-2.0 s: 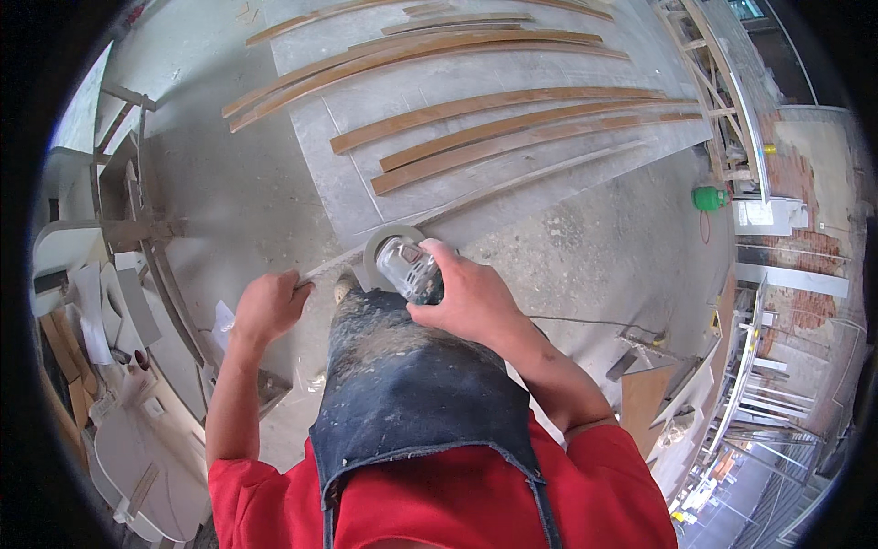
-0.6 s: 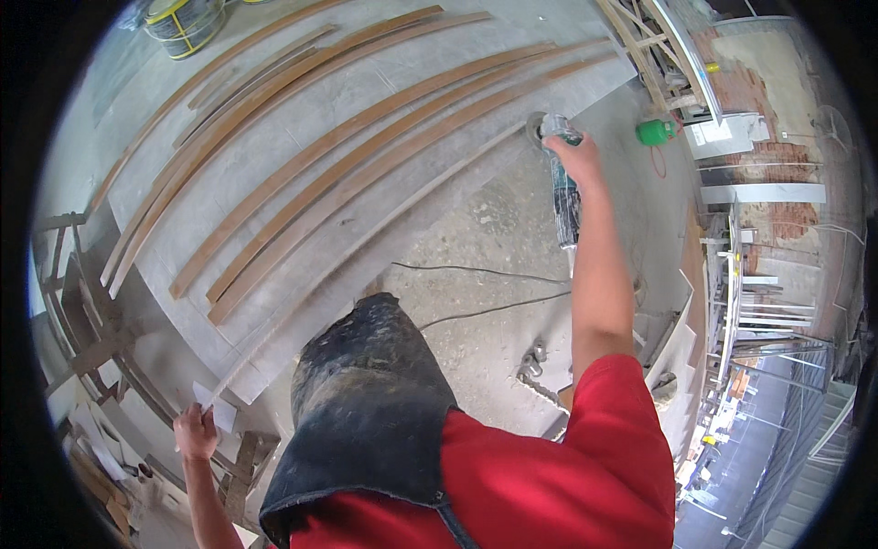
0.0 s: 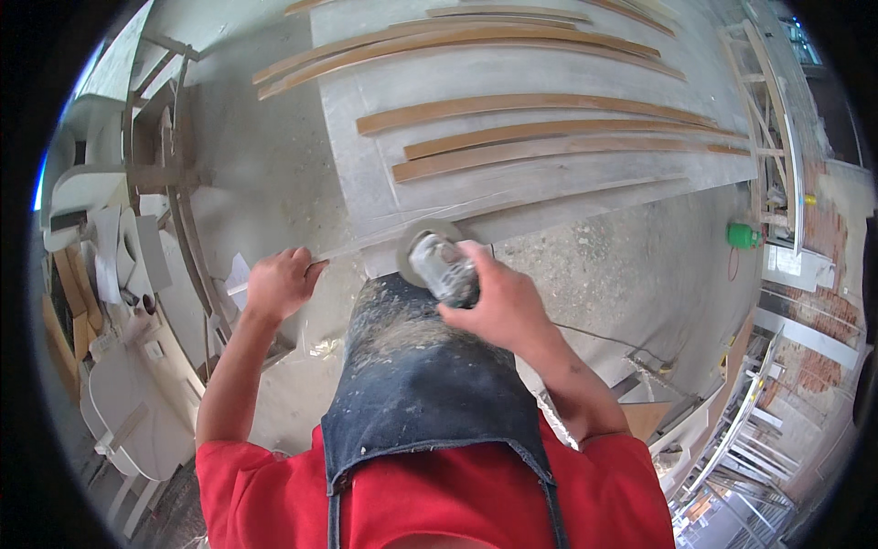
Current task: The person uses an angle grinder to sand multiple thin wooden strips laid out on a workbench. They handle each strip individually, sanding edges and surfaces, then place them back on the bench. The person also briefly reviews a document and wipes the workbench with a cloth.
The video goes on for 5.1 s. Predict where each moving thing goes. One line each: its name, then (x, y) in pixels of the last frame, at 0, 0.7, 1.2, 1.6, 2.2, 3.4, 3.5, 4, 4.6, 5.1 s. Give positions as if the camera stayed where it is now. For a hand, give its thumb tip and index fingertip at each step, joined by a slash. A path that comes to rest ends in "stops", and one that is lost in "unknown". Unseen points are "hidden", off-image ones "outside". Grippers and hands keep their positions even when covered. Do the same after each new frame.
teal and silver angle grinder: (444, 269) (566, 239) (660, 230) (684, 235) (672, 229) (640, 288) (635, 301) (640, 326) (666, 290) (675, 279)
long thin wooden strip: (460, 220) (462, 213) (470, 202) (476, 201) (477, 203) (454, 200) (448, 197) (463, 194) (483, 195) (479, 211)
left hand: (322, 263)/(301, 268) (314, 263)/(295, 266) (286, 262)/(273, 262) (278, 262)/(266, 260) (277, 267)/(263, 267) (266, 238)/(255, 232) (266, 224)/(258, 218) (277, 214)/(273, 162) (587, 206)/(603, 191) (580, 208)/(591, 197)
right hand: (448, 305)/(470, 242) (546, 258)/(580, 223) (654, 212)/(675, 206) (689, 203)/(701, 211) (667, 210)/(683, 209) (675, 269)/(654, 266) (675, 282)/(653, 276) (679, 311)/(654, 297) (677, 263)/(657, 270) (678, 252)/(658, 263)

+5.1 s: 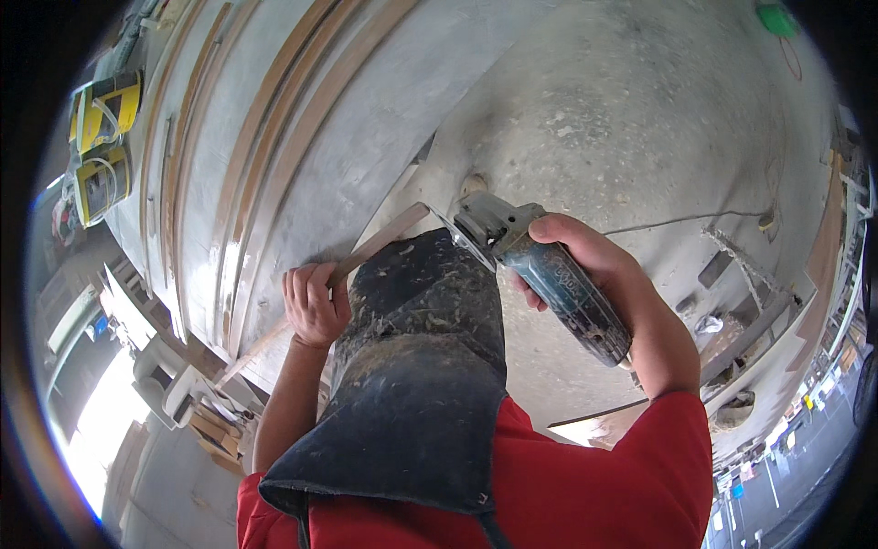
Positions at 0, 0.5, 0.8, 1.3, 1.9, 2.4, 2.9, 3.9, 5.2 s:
teal and silver angle grinder: (551, 277) (549, 271) (547, 270) (547, 272) (545, 265) (572, 271) (533, 313) (461, 377) (441, 378)
long thin wooden strip: (313, 302) (314, 303) (316, 303) (317, 302) (316, 298) (330, 291) (304, 291) (293, 298) hidden
left hand: (339, 275)/(331, 264) (341, 279)/(333, 264) (341, 278)/(333, 264) (338, 278)/(332, 266) (342, 278)/(333, 264) (365, 294)/(344, 270) (241, 381)/(241, 380) (232, 373)/(220, 372) unknown
right hand: (529, 226)/(513, 252) (531, 227)/(513, 251) (532, 226)/(515, 249) (525, 225)/(511, 250) (524, 225)/(508, 242) (573, 214)/(553, 248) (547, 291)/(532, 290) (475, 354)/(448, 357) (477, 362)/(443, 344)

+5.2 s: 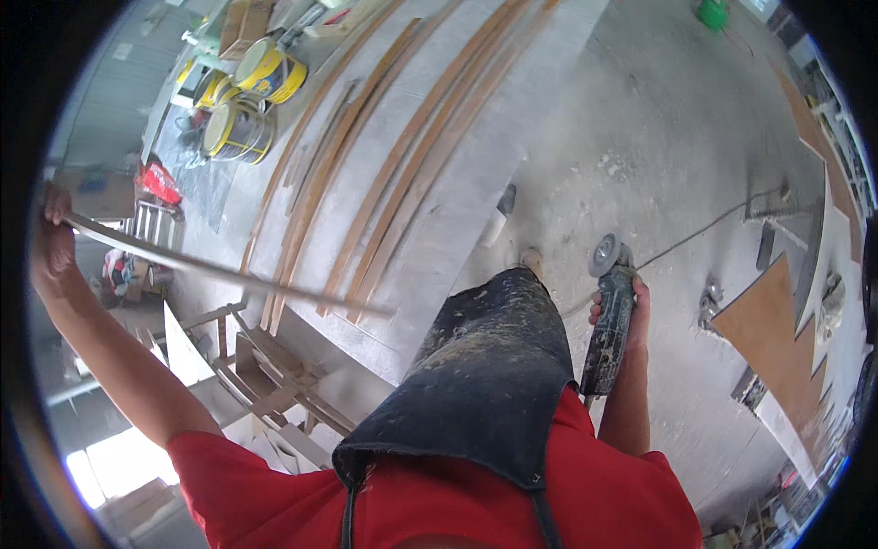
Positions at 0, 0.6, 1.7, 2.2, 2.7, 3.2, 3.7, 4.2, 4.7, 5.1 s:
teal and silver angle grinder: (609, 318) (573, 331) (560, 317) (604, 307) (642, 292) (647, 252) (629, 265) (619, 299) (610, 314) (608, 313)
long thin wooden strip: hidden (333, 242) (330, 264) (213, 250) (354, 197) (329, 228) stops
long thin brown wooden strip: (327, 158) (327, 158) (327, 158) (327, 158) (327, 158) (327, 158) (339, 191) stops
right hand: (640, 275)/(603, 282) (580, 284)/(552, 300) (561, 271)/(544, 289) (615, 264)/(590, 284) (658, 263)/(631, 286) (668, 241)/(647, 265) (645, 237)/(623, 268) (631, 268)/(610, 293) (623, 284)/(599, 307) (621, 285)/(597, 309)

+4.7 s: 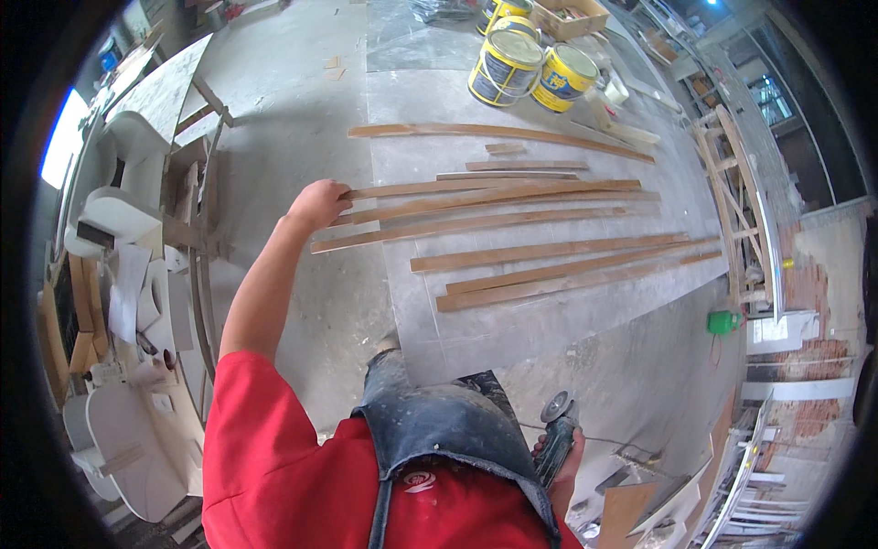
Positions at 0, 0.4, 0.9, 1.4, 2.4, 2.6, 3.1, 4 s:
teal and silver angle grinder: (556, 439) (554, 438) (558, 434) (545, 450) (553, 431) (546, 437) (536, 435) (569, 437)
long thin wooden strip: (514, 132) (514, 132) (510, 134) (514, 136) (523, 195) (529, 191) (549, 175) (509, 323)
left hand: (347, 205)/(347, 196) (344, 201)/(347, 192) (364, 141)/(367, 125) (396, 141)/(380, 139) (466, 216)/(478, 215) (464, 229)/(457, 234) (416, 240)/(395, 243) (350, 306)/(332, 288)
right hand: (582, 428)/(550, 430) (578, 428)/(546, 431) (584, 423)/(552, 427) (575, 436)/(543, 435) (579, 420)/(548, 423) (575, 421)/(543, 421) (564, 420)/(538, 413) (603, 425)/(576, 414)

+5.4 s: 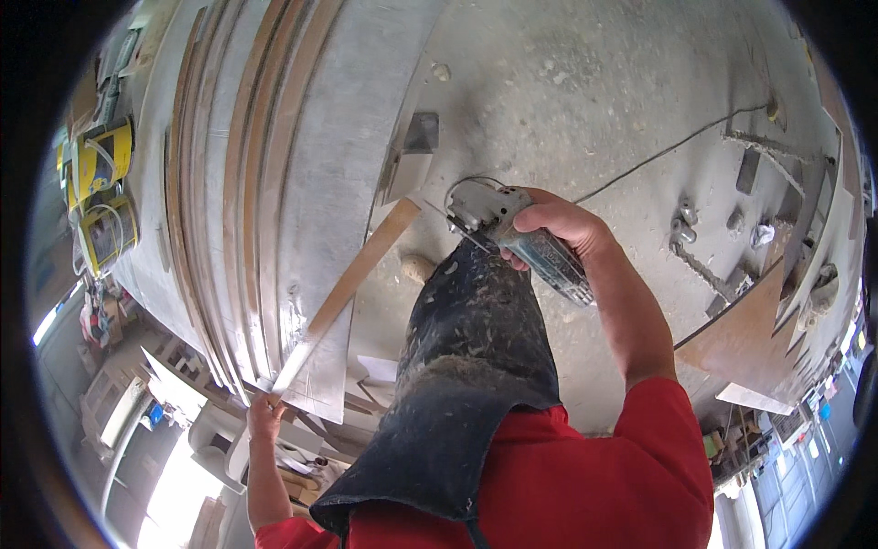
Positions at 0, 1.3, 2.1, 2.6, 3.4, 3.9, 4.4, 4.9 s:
teal and silver angle grinder: (524, 243) (550, 295) (543, 369) (537, 366) (444, 462) (384, 468) (326, 444) (326, 434)
long thin wooden strip: (336, 299) (187, 254) (201, 267) (184, 269) stops
thin brown wooden strip: (255, 178) (255, 178) (255, 178) (255, 178) (255, 178) (255, 178) (255, 178) (305, 199)
thin dusty wooden strip: (276, 181) (276, 181) (276, 181) (291, 242) (304, 296) (294, 389) (303, 397) (309, 394)
left hand: (280, 403)/(274, 405) (198, 272)/(196, 273) (189, 269)/(190, 258) (310, 373)/(280, 363) (321, 369)/(294, 341) (318, 405)/(327, 403) (329, 395)/(335, 396) (300, 371)/(313, 387)
right hand: (513, 219)/(490, 208) (572, 258)/(541, 273) (550, 371)/(534, 347) (539, 349)/(527, 338) (463, 478)/(452, 437) (405, 482)/(395, 454) (341, 456)/(338, 428) (343, 443)/(338, 419)

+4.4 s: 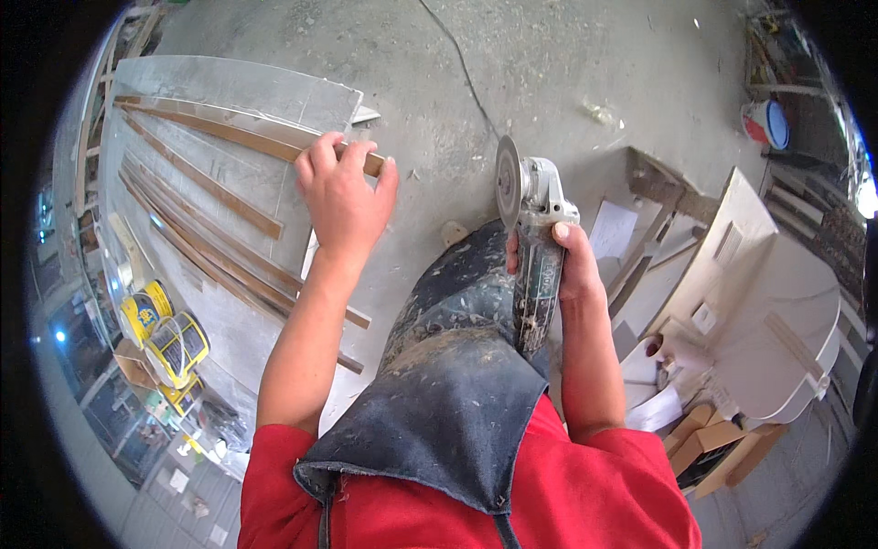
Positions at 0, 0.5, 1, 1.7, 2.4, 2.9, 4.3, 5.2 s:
teal and silver angle grinder: (538, 257) (532, 257) (517, 266) (434, 277) (415, 275) (412, 272) outside hidden
thin brown wooden strip: (219, 132) (231, 137) (249, 157) (245, 143) (244, 144) (245, 145) (194, 141) (155, 124)
thin dusty wooden strip: (244, 125) (262, 127) (262, 127) (262, 127) (262, 127) (262, 127) (173, 114) (143, 106)
left hand: (385, 164)/(368, 140) (330, 189)/(331, 164) (360, 222)/(367, 201) (353, 195)/(379, 172) (355, 198)/(378, 175) (354, 201)/(381, 178) (305, 176)/(271, 192) (208, 144)/(195, 156)
right hand: (560, 226)/(515, 217) (555, 224)/(513, 220) (528, 234)/(498, 233) (428, 269)/(435, 243) (400, 276)/(420, 249) (397, 272)/(418, 244) unknown

